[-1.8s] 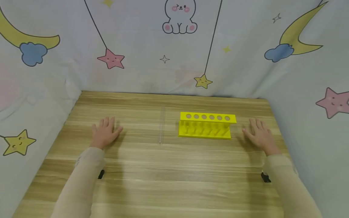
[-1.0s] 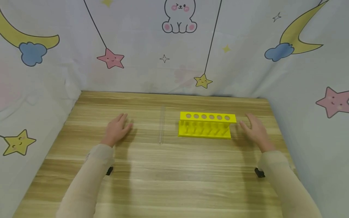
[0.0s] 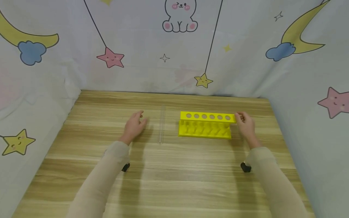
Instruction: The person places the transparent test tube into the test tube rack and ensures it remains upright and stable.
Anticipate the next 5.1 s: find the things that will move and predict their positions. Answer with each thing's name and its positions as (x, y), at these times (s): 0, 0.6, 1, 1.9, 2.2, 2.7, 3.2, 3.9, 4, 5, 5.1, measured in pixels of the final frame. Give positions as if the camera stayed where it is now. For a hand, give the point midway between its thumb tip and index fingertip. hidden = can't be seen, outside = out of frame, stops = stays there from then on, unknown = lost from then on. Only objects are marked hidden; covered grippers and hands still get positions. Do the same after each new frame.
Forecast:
left hand: (143, 114) (150, 116) (153, 115) (157, 114) (157, 114) (159, 115) (161, 116) stops

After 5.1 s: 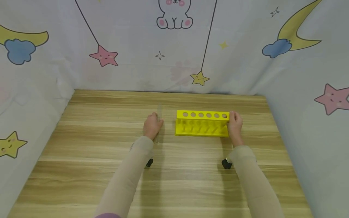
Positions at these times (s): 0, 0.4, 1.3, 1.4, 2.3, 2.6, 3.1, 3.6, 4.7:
transparent test tube: (159, 124) (158, 120) (159, 112) (159, 112) (158, 106) (158, 104) (159, 102) (161, 100) (165, 96)
left hand: (157, 118) (157, 114) (157, 108) (157, 107) (157, 102) (157, 100) (158, 98) (160, 96) (165, 94)

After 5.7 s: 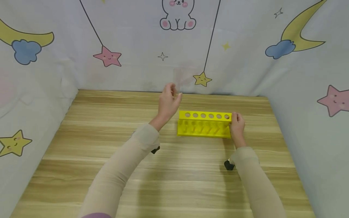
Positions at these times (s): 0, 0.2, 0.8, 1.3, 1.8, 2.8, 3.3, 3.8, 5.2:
transparent test tube: (176, 93) (178, 92) (185, 92) (188, 93) (189, 94) (189, 98) (190, 101) (190, 103) (190, 109)
left hand: (175, 90) (177, 89) (183, 90) (186, 91) (188, 92) (187, 97) (188, 100) (188, 102) (188, 107)

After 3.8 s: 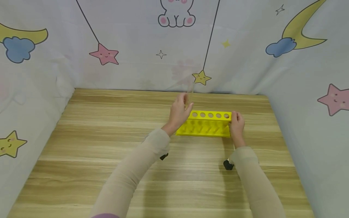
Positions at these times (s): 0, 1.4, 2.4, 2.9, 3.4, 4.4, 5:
transparent test tube: (189, 102) (189, 108) (188, 111) stops
left hand: (187, 101) (187, 106) (186, 107) (186, 108) stops

